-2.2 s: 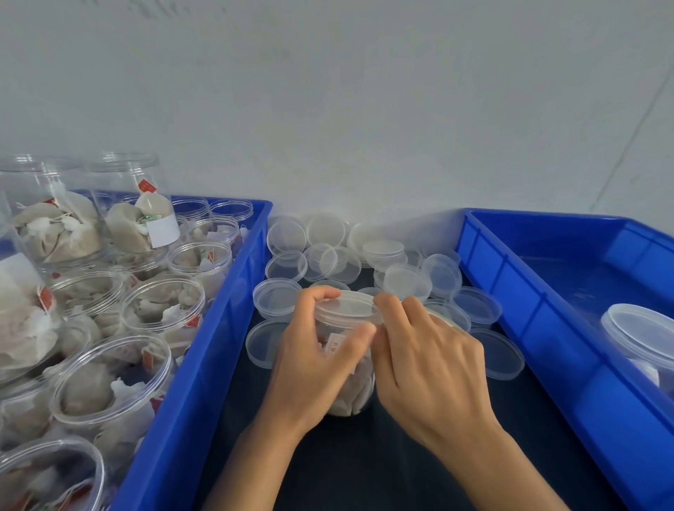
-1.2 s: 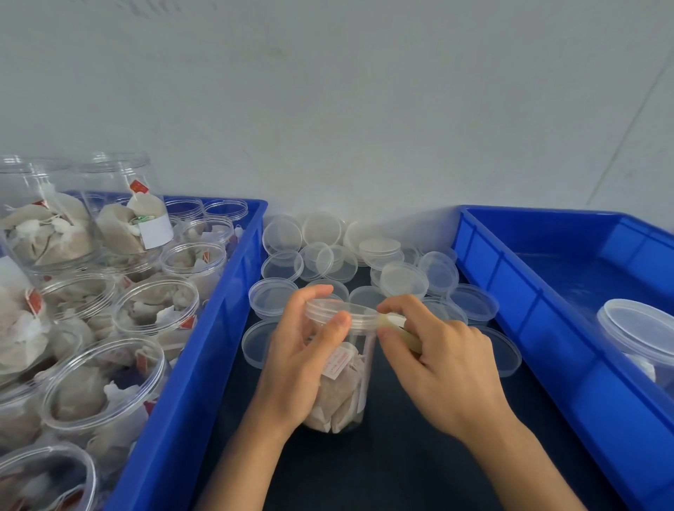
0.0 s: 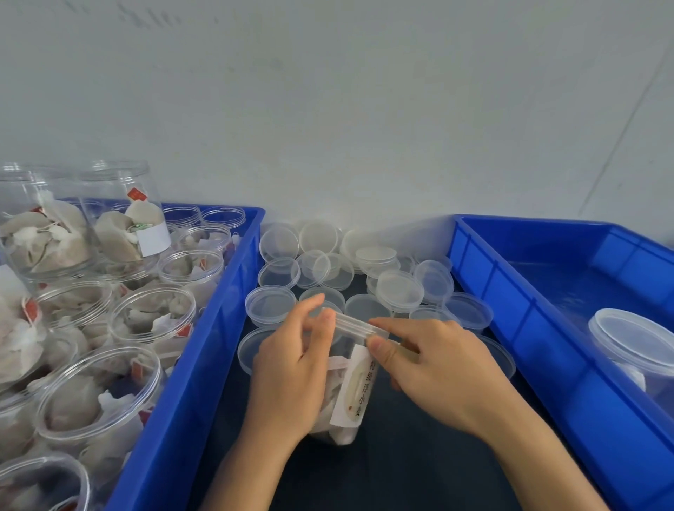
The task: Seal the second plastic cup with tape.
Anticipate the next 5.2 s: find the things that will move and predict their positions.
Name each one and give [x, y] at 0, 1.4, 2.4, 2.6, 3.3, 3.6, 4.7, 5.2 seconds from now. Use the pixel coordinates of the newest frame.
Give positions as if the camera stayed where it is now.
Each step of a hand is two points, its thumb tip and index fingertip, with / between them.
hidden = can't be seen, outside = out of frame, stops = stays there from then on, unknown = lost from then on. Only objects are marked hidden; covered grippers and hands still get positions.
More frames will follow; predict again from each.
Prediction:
clear lidded cup of tea bags with label: [343, 377] [327, 372] [321, 367] [323, 371] [337, 373] [330, 370] [336, 377] [323, 379]
roll of clear tape: [405, 348] [386, 360] [385, 347] [386, 348] [385, 352] [392, 349] [378, 338] [391, 346]
left hand: [327, 309]/[330, 291] [336, 326]/[311, 298] [312, 309]/[312, 312] [312, 306]/[323, 320] [340, 320]/[337, 315] [328, 308]/[329, 325] [352, 323]/[341, 319] [319, 309]/[330, 325]
right hand: [371, 336]/[361, 317] [360, 341]/[344, 316] [359, 324]/[363, 316] [359, 322]/[359, 310] [351, 326]/[354, 314] [372, 329]/[368, 316] [361, 332]/[358, 322] [369, 324]/[362, 322]

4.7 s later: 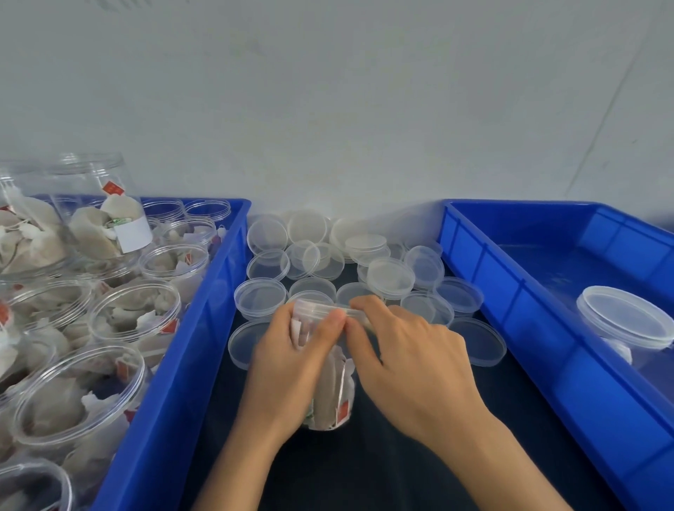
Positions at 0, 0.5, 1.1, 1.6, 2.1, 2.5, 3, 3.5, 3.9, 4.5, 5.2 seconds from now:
clear lidded cup of tea bags with label: [327, 366] [314, 368] [315, 372] [324, 373] [313, 373] [314, 376] [315, 379] [322, 383] [320, 383] [309, 374] [311, 382]
roll of clear tape: [369, 325] [382, 332] hidden hidden [376, 348] [397, 341] [394, 341] [391, 355] [377, 354] [380, 342] [389, 344]
left hand: [341, 311]/[330, 308] [307, 298]/[320, 314] [300, 298]/[331, 333] [309, 300]/[336, 306] [320, 302]/[316, 304] [318, 302]/[326, 317] [309, 305]/[326, 317] [318, 309]/[325, 319] [320, 315]/[322, 293] [305, 313]/[311, 302] [300, 317]/[314, 303]
right hand: [351, 319]/[348, 310] [359, 312]/[352, 310] [361, 311]/[353, 319] [363, 320]/[359, 328] [366, 333]/[364, 337] [369, 333]/[365, 334] [367, 325]/[364, 332] [368, 326]/[353, 321] [347, 332]/[367, 352] [352, 336]/[352, 331] [353, 336]/[357, 331]

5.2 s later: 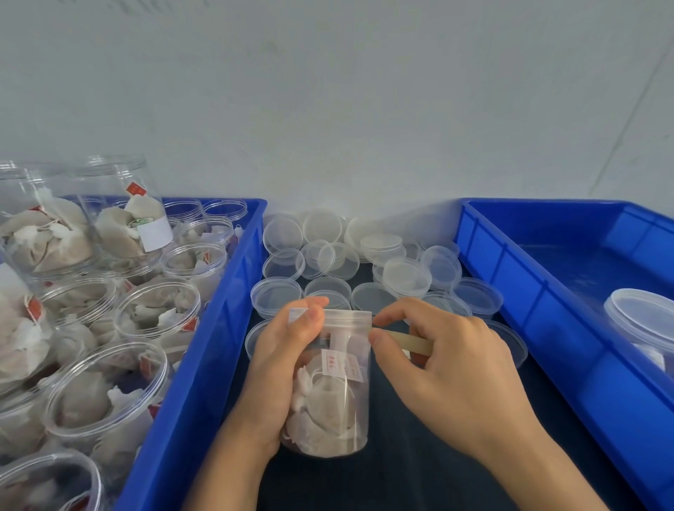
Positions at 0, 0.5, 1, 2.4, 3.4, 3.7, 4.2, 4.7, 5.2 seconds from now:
clear lidded cup of tea bags with label: [329, 382] [331, 389] [350, 378] [349, 367] [338, 365] [348, 368] [342, 366] stops
roll of clear tape: [409, 346] [413, 347] [418, 346] [409, 343] [414, 347] [416, 361] [418, 356] [411, 344] [411, 341]
left hand: [318, 317]/[330, 303] [327, 325]/[340, 316] [332, 313]/[329, 281] [354, 325]/[336, 291] [363, 325]/[325, 290] [389, 341]/[342, 296] [379, 321]/[342, 301] [377, 326]/[341, 305] [388, 328]/[340, 308]
right hand: [372, 337]/[375, 332] [372, 337]/[359, 304] [378, 343]/[368, 311] [392, 339]/[382, 322] [376, 327]/[372, 323] [382, 332]/[385, 339] [387, 327]/[388, 328] [374, 323]/[384, 334] [382, 324]/[400, 342]

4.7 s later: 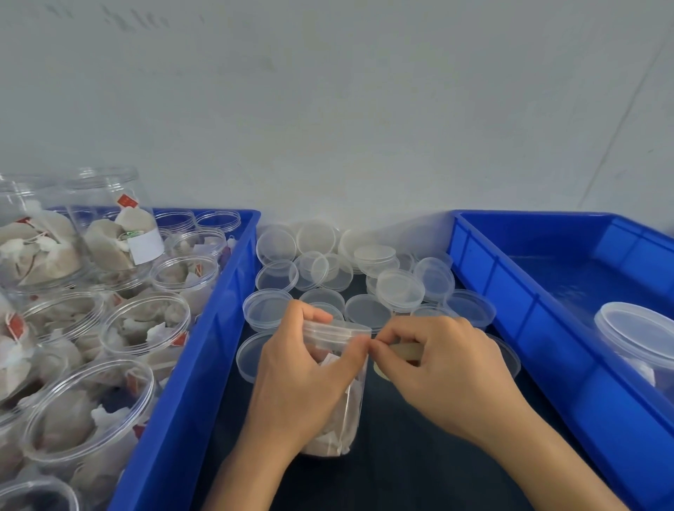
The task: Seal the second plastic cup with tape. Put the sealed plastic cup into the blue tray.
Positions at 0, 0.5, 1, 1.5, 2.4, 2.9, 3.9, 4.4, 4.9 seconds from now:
clear lidded cup of tea bags with label: [333, 389] [334, 385] [312, 368] [311, 382] [313, 379] [332, 378] outside [575, 293] [580, 301]
roll of clear tape: [404, 358] [404, 355] [417, 322] [386, 379] [411, 389] [405, 380] [415, 402] [421, 413] [421, 413]
left hand: [369, 342]/[333, 320] [380, 344]/[332, 323] [339, 324]/[302, 312] [333, 334]/[300, 324] [339, 340]/[302, 325] [367, 361]/[327, 324] outside [559, 265]/[563, 267] [573, 279]/[583, 275]
right hand: [366, 339]/[376, 350] [374, 339]/[393, 358] [381, 312]/[395, 331] [351, 365]/[360, 363] [365, 391]/[359, 350] [374, 386]/[377, 401] [671, 233]/outside [558, 309]/[568, 254] [582, 277]/[566, 274]

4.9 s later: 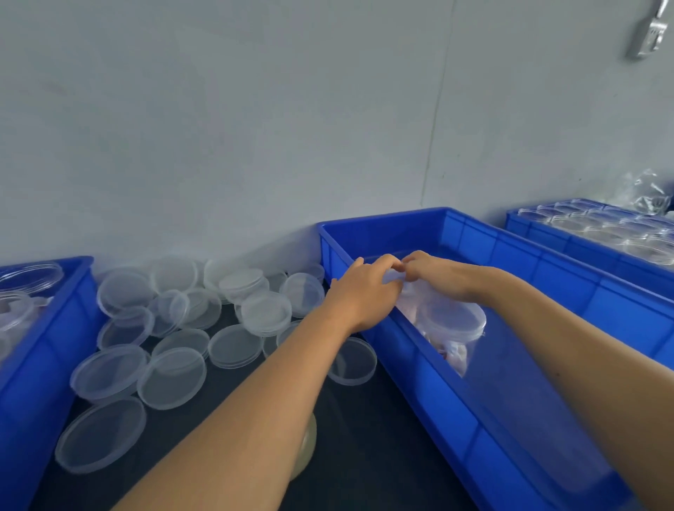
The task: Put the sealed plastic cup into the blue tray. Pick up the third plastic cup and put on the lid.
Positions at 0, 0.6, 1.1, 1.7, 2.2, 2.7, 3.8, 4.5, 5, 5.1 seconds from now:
clear plastic cup of tea bags: outside outside outside outside outside [19, 334] [149, 405] [151, 396] [185, 401] [186, 402]
translucent round plastic lid: [235, 346] [235, 346] [235, 346] [235, 346] [235, 346] [235, 346] [230, 337] [214, 350] [179, 371] [181, 371]
left hand: [398, 277]/[407, 271] [187, 410]/[190, 396] [141, 442]/[166, 405] outside outside [38, 443]/outside [180, 422]/[84, 369] [186, 418]/[78, 369] [202, 427]/[126, 357] [203, 427]/[126, 358]
right hand: [407, 273]/[400, 271] [195, 392]/[197, 393] [166, 419]/[167, 416] outside outside [9, 308]/outside [186, 403]/[175, 335] [191, 398]/[196, 326] [150, 428]/[105, 351] [151, 428]/[106, 353]

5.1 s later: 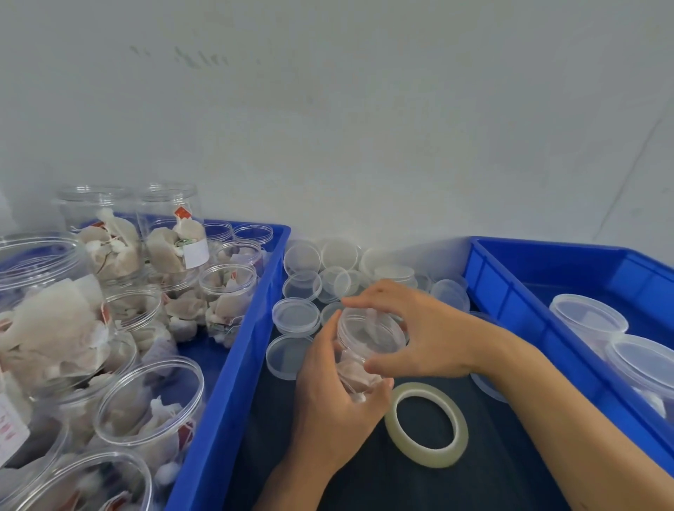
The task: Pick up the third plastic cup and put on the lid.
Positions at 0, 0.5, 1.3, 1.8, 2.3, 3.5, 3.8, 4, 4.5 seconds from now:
clear plastic cup of tea bags: [364, 358] [366, 364] [369, 364] [367, 368] [365, 369] [367, 373] [368, 375] [367, 375] [364, 369]
left hand: [389, 381]/[344, 308] [392, 385]/[354, 316] [397, 383]/[367, 323] [394, 385]/[365, 324] [390, 380]/[365, 322] [397, 381]/[367, 329] [400, 383]/[372, 326] [398, 388]/[381, 338] [411, 384]/[380, 361]
right hand: [367, 365]/[338, 299] [389, 373]/[335, 321] [339, 365]/[366, 322] [384, 371]/[346, 328] [353, 362]/[348, 320] [347, 353]/[372, 336] [332, 357]/[375, 331] [327, 347]/[379, 334] [329, 335]/[388, 340]

